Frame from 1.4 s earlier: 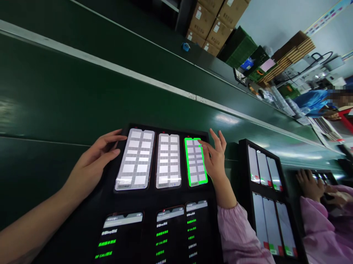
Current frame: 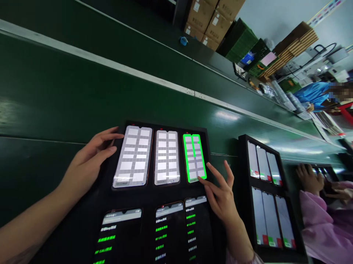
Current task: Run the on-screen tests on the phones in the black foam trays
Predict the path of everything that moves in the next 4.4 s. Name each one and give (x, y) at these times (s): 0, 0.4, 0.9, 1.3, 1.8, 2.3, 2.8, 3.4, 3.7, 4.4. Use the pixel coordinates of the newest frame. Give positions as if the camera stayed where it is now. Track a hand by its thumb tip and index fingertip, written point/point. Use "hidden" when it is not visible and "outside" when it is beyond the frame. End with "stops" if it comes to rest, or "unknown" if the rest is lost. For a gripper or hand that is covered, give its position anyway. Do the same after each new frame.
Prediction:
right hand: (207, 183)/(196, 177) (214, 179)/(203, 170) (197, 179)/(188, 171) (197, 172)/(187, 163) (211, 165)/(202, 158) (194, 166)/(185, 156) (200, 156)/(190, 150) (200, 146)/(192, 142) (187, 151)/(179, 144) (177, 134)/(171, 133)

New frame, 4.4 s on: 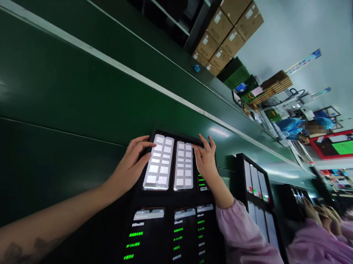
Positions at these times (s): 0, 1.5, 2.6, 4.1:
right hand: (195, 147)/(187, 145) (184, 197)/(173, 190) (198, 185)/(189, 175) (190, 164)/(180, 158)

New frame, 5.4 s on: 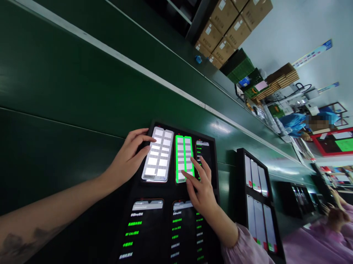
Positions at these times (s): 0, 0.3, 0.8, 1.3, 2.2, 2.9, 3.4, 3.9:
right hand: (189, 179)/(179, 171) (186, 179)/(178, 173) (194, 174)/(191, 172) (185, 172)/(181, 162) (197, 163)/(194, 165) (173, 160)/(172, 151) (182, 150)/(182, 155) (173, 145)/(168, 143)

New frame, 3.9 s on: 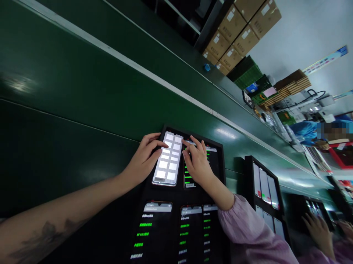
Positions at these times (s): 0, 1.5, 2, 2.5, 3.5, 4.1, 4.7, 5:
left hand: (158, 146)/(165, 148) (147, 143)/(153, 145) (161, 144)/(153, 146) (158, 132)/(146, 141) (157, 141)/(148, 145) (158, 142)/(149, 146) (157, 141)/(143, 151) (157, 141)/(143, 150)
right hand: (182, 151)/(178, 148) (161, 179)/(151, 172) unknown

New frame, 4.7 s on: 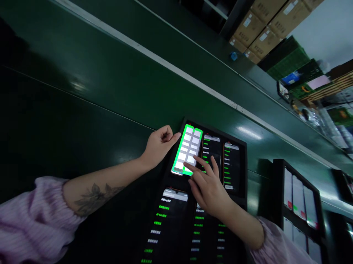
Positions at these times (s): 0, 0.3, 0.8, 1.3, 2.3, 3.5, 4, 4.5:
right hand: (191, 179)/(185, 179) (194, 156)/(187, 151) (196, 138)/(190, 133) (189, 144)/(182, 141) (204, 148)/(197, 144) (188, 176)/(180, 169) (184, 164)/(176, 157) (201, 164)/(196, 165)

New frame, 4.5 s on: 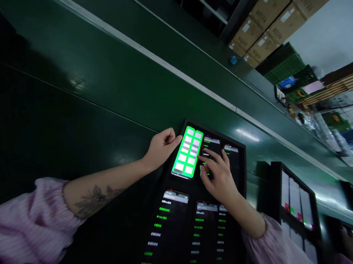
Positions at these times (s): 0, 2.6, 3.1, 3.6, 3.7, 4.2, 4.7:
black foam tray holding six phones: (204, 194) (204, 194) (204, 194) (204, 194) (204, 194) (204, 194) (194, 170)
left hand: (180, 137)/(167, 143) (185, 150)/(184, 126) (184, 149)/(183, 128) (183, 149)/(181, 129) (184, 149)/(182, 129) (177, 149)/(178, 132) unknown
right hand: (201, 166)/(197, 167) (273, 254)/outside (233, 180)/(225, 184) (247, 185)/(234, 179) (247, 186)/(233, 180) (254, 191)/(243, 188) (248, 190)/(245, 181)

